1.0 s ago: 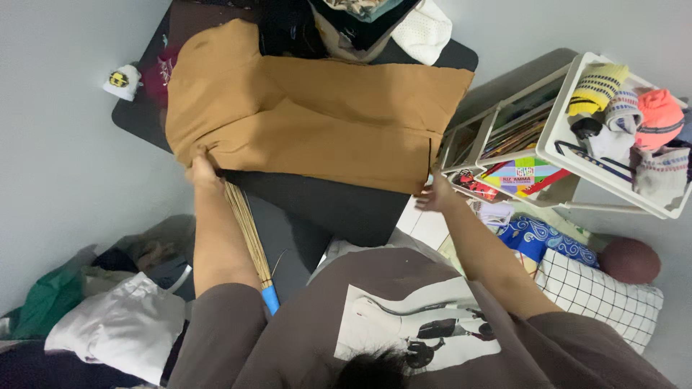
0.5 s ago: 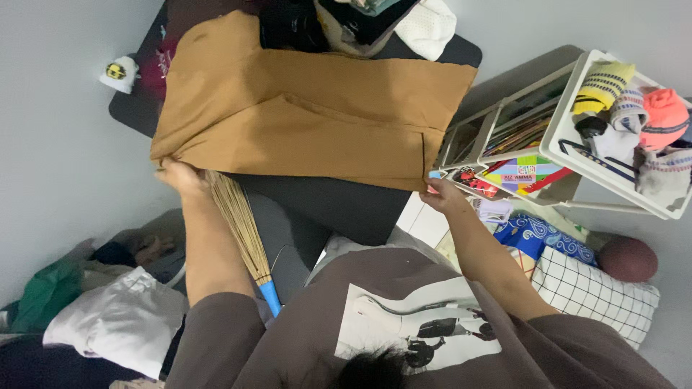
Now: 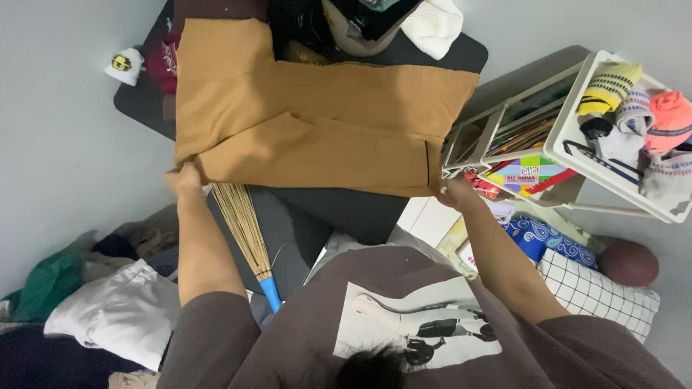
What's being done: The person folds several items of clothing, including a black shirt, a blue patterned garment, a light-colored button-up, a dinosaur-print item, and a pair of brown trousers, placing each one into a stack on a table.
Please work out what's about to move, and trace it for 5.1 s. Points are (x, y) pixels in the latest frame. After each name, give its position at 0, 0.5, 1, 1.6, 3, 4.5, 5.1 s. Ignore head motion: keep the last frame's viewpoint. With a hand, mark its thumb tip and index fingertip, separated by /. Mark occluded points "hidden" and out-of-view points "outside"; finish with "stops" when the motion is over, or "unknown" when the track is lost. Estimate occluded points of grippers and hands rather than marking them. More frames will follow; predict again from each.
brown garment: (308, 123) (312, 130) (312, 132) (312, 126) (303, 110) (320, 131) (322, 128)
left hand: (190, 159)/(182, 163) (206, 45)/(177, 26) (208, 42)/(177, 39) (185, 33)/(185, 32) outside (211, 147)/(194, 136) (205, 124)/(206, 118)
right hand: (437, 182)/(440, 180) (425, 105)/(446, 79) (429, 101)/(440, 83) (437, 84)/(448, 74) (454, 91)/(460, 71) (431, 149)/(444, 123) (374, 166)/(375, 141)

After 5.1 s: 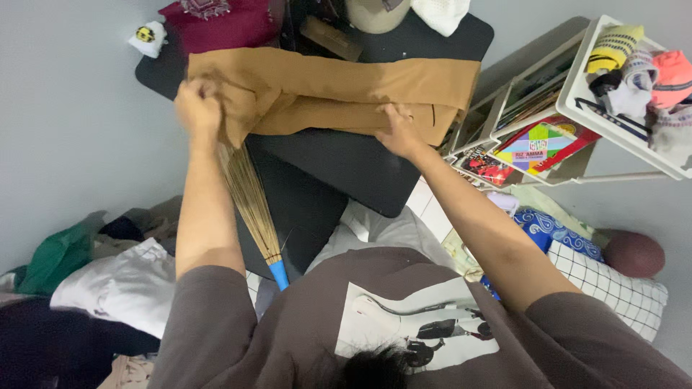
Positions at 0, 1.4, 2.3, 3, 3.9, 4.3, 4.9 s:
brown garment: (327, 95) (309, 106) (312, 109) (319, 105) (300, 102) (281, 101) (299, 103)
left hand: (207, 88)/(209, 83) (159, 64)/(159, 64) (367, 115)/(377, 100) (410, 128)/(427, 103) (266, 85)/(295, 79) (318, 88)/(304, 94) (294, 95)/(284, 76)
right hand: (379, 135)/(381, 110) (370, 97)/(364, 94) (451, 135)/(432, 154) (477, 111)/(469, 107) (357, 146)/(355, 108) (326, 104)/(314, 106) (409, 97)/(399, 101)

